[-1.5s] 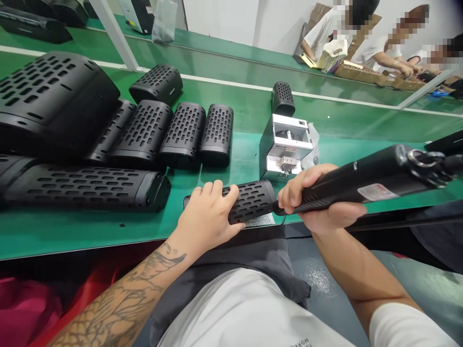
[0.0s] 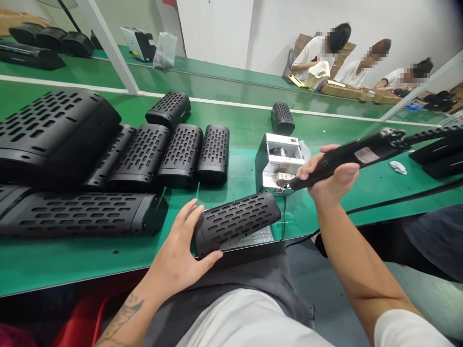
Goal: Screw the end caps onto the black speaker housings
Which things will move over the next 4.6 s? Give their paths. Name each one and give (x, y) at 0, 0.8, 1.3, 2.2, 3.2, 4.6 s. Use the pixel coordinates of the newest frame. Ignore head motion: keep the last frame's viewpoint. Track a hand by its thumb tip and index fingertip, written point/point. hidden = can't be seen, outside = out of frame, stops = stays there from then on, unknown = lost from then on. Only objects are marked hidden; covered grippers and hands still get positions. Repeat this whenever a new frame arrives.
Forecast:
black electric screwdriver: (347, 158) (328, 157) (331, 160) (339, 237) (272, 240) (357, 183)
left hand: (215, 243)/(204, 206) (215, 244)/(198, 207) (214, 245)/(196, 210) (216, 247)/(197, 210) (221, 250)/(195, 208) (220, 250)/(196, 207)
right hand: (355, 162)/(319, 154) (330, 158)/(307, 156) (335, 160)/(312, 154) (417, 288)/(311, 213) (278, 284)/(246, 236) (396, 193)/(329, 165)

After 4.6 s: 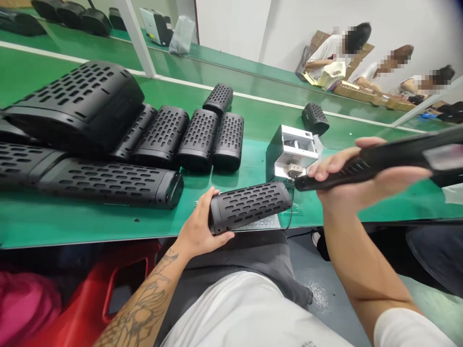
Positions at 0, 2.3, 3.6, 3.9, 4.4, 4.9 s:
black electric screwdriver: (380, 161) (370, 193) (340, 141) (346, 145) (386, 184) (361, 185)
black perforated speaker housing: (250, 206) (263, 105) (286, 113) stops
black perforated speaker housing: (218, 99) (218, 99) (253, 198) (247, 201) (243, 204) (243, 204)
left hand: (229, 230)/(212, 187) (271, 109)/(261, 108) (223, 216)/(254, 184) (226, 221)/(250, 192) (224, 221)/(211, 184) (225, 223)/(211, 185)
right hand: (419, 165)/(352, 148) (412, 210)/(365, 186) (340, 139)/(316, 144) (352, 143)/(326, 142) (408, 204)/(341, 180) (339, 210)/(314, 193)

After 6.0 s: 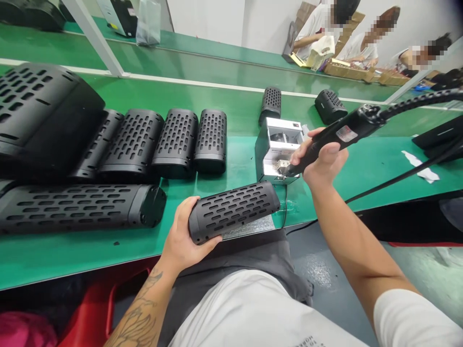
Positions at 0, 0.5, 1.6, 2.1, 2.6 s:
black electric screwdriver: (336, 138) (335, 224) (287, 201) (310, 199) (330, 196)
right hand: (340, 138)/(309, 138) (360, 288)/(279, 212) (281, 235)/(255, 196) unknown

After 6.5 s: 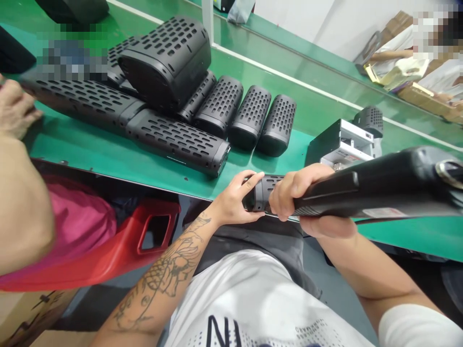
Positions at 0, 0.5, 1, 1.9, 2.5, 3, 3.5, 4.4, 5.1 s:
black electric screwdriver: (369, 190) outside (450, 150) outside (435, 151) outside outside outside outside
black perforated speaker housing: (269, 194) (279, 195) (290, 201) (291, 193) (274, 195) (283, 195) (286, 195) (283, 194) (282, 195)
left hand: (259, 212)/(265, 174) (270, 218)/(260, 187) (270, 183)/(310, 188) (277, 196)/(286, 174) (254, 201)/(255, 165) (261, 206)/(260, 170) (264, 207)/(265, 172) stops

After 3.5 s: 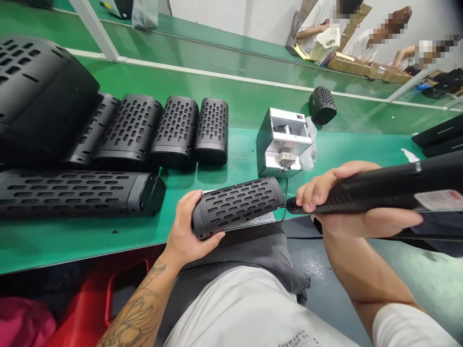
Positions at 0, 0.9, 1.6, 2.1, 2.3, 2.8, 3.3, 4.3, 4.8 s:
black electric screwdriver: (383, 190) (371, 191) (377, 185) (380, 180) (384, 117) (375, 121) (372, 124) stops
left hand: (221, 227)/(202, 193) (220, 227)/(203, 193) (220, 228)/(202, 193) (220, 228)/(200, 195) (219, 227)/(197, 196) (216, 227)/(196, 195) (217, 226)/(196, 196) (180, 222)/(177, 211) (182, 216)/(181, 222)

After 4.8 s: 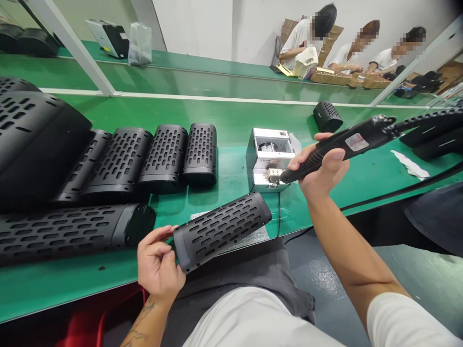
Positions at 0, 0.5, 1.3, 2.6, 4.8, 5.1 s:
black electric screwdriver: (339, 147) (336, 149) (335, 148) (339, 242) (316, 197) (310, 148)
left hand: (171, 245)/(170, 252) (174, 241)/(170, 249) (168, 246)/(176, 247) (212, 254)/(184, 223) stops
right hand: (341, 147)/(315, 141) (335, 149)/(315, 142) (327, 148)/(316, 140) (412, 284)/(328, 202) (326, 213)/(271, 181) (314, 144)/(295, 142)

